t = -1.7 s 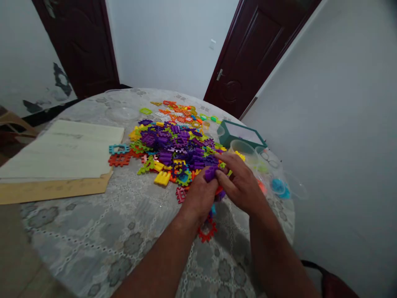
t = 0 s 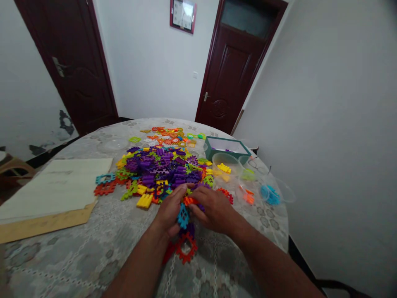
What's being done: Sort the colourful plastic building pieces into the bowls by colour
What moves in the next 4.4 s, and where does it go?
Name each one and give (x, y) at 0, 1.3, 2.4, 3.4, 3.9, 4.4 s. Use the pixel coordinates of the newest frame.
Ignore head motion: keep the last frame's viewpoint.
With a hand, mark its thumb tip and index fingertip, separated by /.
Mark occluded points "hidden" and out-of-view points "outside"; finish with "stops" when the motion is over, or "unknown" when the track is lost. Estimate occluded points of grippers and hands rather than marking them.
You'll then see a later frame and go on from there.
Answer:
blue square gear piece: (183, 217) (188, 224) (181, 210) (276, 174) hidden hidden
red-orange ring gear: (186, 248) (186, 248) (186, 248) (186, 248) (186, 248) (184, 239)
lime green solid gear: hidden (193, 206) (190, 215) stops
left hand: (190, 187)/(194, 185) (199, 193)/(201, 187) (178, 181)/(188, 182) (166, 175)/(181, 179) (181, 200)/(177, 192) (189, 251)/(180, 210)
right hand: (190, 208)/(188, 203) (199, 202)/(193, 193) (230, 184)/(224, 179) (280, 174)/(277, 169) (228, 194)/(221, 188) (204, 213)/(198, 192)

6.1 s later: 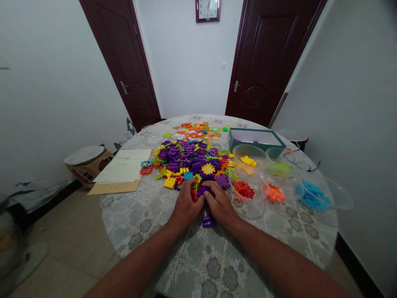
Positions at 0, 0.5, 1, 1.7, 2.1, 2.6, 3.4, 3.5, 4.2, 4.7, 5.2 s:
red ridged block: hidden hidden hidden (184, 193) (189, 191) (195, 198) (194, 191) (194, 191) (194, 194) (196, 199) (198, 194)
lime green solid gear: hidden hidden hidden (187, 175) (192, 176) (202, 186) (197, 177) (197, 177) (202, 182) (204, 188) (204, 182)
lime green ring gear: hidden hidden hidden hidden hidden (210, 176) (205, 169) (205, 169) (209, 175) (213, 181) (277, 153)
flat orange piece: hidden hidden hidden (191, 167) (201, 168) (217, 179) (283, 167) (283, 167) hidden hidden hidden
left hand: (201, 196)/(198, 182) (205, 197)/(199, 180) (195, 189)/(192, 183) (189, 174)/(185, 170) (194, 172)/(194, 167) (206, 181)/(205, 178) (200, 173)/(200, 169) (199, 173)/(199, 169) (203, 176)/(203, 173) (208, 182)/(210, 179) (206, 176)/(207, 173)
right hand: (207, 193)/(201, 186) (206, 196)/(197, 188) (206, 192)/(199, 183) (205, 193)/(199, 183) (211, 191)/(208, 177) (223, 181)/(222, 165) (295, 160)/(292, 156) (297, 161)/(293, 158) (245, 172)/(238, 164) (222, 182)/(216, 178) (284, 159)/(283, 153)

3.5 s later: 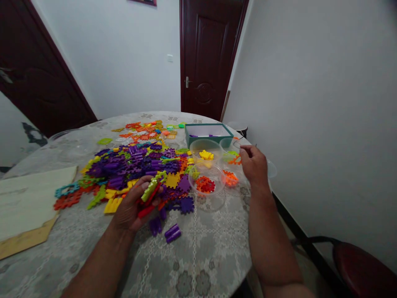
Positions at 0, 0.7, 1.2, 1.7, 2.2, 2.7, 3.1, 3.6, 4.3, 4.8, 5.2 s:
red ridged block: (146, 212) (148, 216) (149, 222) (150, 214) (151, 214) (154, 216) (152, 217) (154, 217) (154, 219) (155, 223) (150, 220)
lime green solid gear: (148, 191) (156, 196) (160, 204) (158, 196) (158, 195) (162, 196) (169, 182) (200, 162) hidden hidden hidden
lime green ring gear: (159, 178) (164, 184) (169, 190) (227, 145) hidden hidden hidden hidden hidden hidden hidden
red square gear piece: hidden hidden hidden hidden hidden hidden (170, 191) (167, 188) (171, 186) (172, 194) (202, 169)
left hand: (151, 185)/(152, 180) (157, 189)/(157, 184) (163, 194)/(167, 188) (160, 188)/(162, 183) (159, 188)/(160, 183) (162, 189)/(163, 185) (160, 190)/(162, 183) (163, 192)/(168, 186) (166, 193)/(171, 186) (168, 196)/(174, 188) (155, 185)/(164, 181)
right hand: (242, 150)/(240, 148) (202, 170)/(195, 164) (180, 188)/(173, 185) (234, 149)/(232, 144) (196, 176)/(187, 170) (174, 196)/(163, 195) (182, 186)/(175, 184) (208, 166)/(206, 163) (234, 151)/(230, 147) (180, 194)/(173, 194) (206, 164)/(204, 162)

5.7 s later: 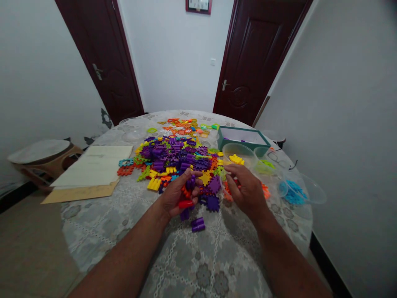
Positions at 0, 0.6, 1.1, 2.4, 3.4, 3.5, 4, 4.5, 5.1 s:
red-orange ring gear: (185, 192) (190, 198) (186, 190) (183, 187) (190, 183) (192, 181) (200, 179) (242, 167) hidden
red ridged block: (185, 204) (187, 210) (187, 203) (201, 189) (235, 182) stops
purple ridged block: (191, 183) (203, 192) (228, 177) hidden hidden hidden hidden hidden hidden
left hand: (191, 169)/(200, 174) (200, 177)/(206, 183) (193, 170)/(200, 176) (187, 165)/(193, 171) (193, 181)/(193, 167) (196, 179)/(196, 167) (204, 185)/(205, 172) (199, 178)/(197, 172) (202, 181)/(200, 177)
right hand: (229, 176)/(223, 169) (202, 196)/(198, 190) (231, 179)/(230, 180) (205, 195)/(201, 188) (244, 179)/(239, 174) (232, 184)/(226, 179) (208, 187)/(206, 183) (253, 173)/(251, 171) (280, 178)/(275, 175)

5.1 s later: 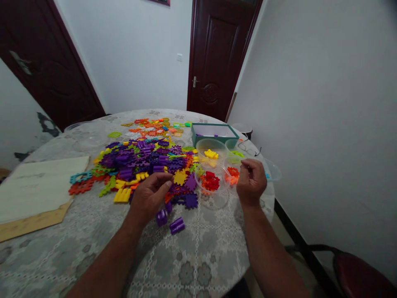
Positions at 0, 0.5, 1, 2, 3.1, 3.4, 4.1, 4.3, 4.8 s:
red-orange gear piece: hidden hidden hidden hidden hidden hidden hidden (161, 177) (169, 178)
left hand: (176, 182)/(174, 179) (186, 240)/(178, 193) (186, 212)/(183, 180) (184, 196)/(185, 176) (180, 188)/(179, 174) (177, 186)/(177, 175) (163, 171)/(159, 166) (161, 168)/(154, 164) (165, 168)/(160, 166)
right hand: (246, 166)/(242, 164) (237, 170)/(233, 170) (232, 173)/(229, 172) (225, 175)/(221, 175) (221, 177)/(218, 177) (221, 177)/(218, 177) (221, 177)/(217, 177) (221, 177)/(217, 177) (221, 176)/(217, 171)

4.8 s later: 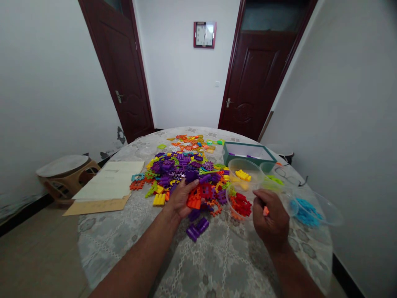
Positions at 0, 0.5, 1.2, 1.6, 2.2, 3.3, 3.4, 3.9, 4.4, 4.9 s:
handful of purple and orange pieces: (194, 192) (207, 203) (201, 199) (201, 198) (205, 201) (204, 200) (204, 200) (206, 204) (209, 211) (207, 207)
purple ridged block: hidden (220, 193) (240, 182) hidden hidden hidden hidden hidden hidden hidden
red-orange gear piece: (205, 191) (219, 207) (211, 195) (211, 193) (214, 195) (273, 197) (273, 197) hidden hidden hidden
left hand: (201, 181)/(196, 178) (215, 190)/(213, 185) (207, 187)/(205, 188) (206, 186)/(204, 185) (211, 188)/(210, 182) (212, 190)/(208, 188) (210, 189)/(208, 187) (211, 190)/(212, 191) (218, 195)/(219, 195) (212, 191)/(217, 193)
right hand: (257, 201)/(252, 194) (226, 196)/(218, 187) (242, 183)/(237, 182) unknown

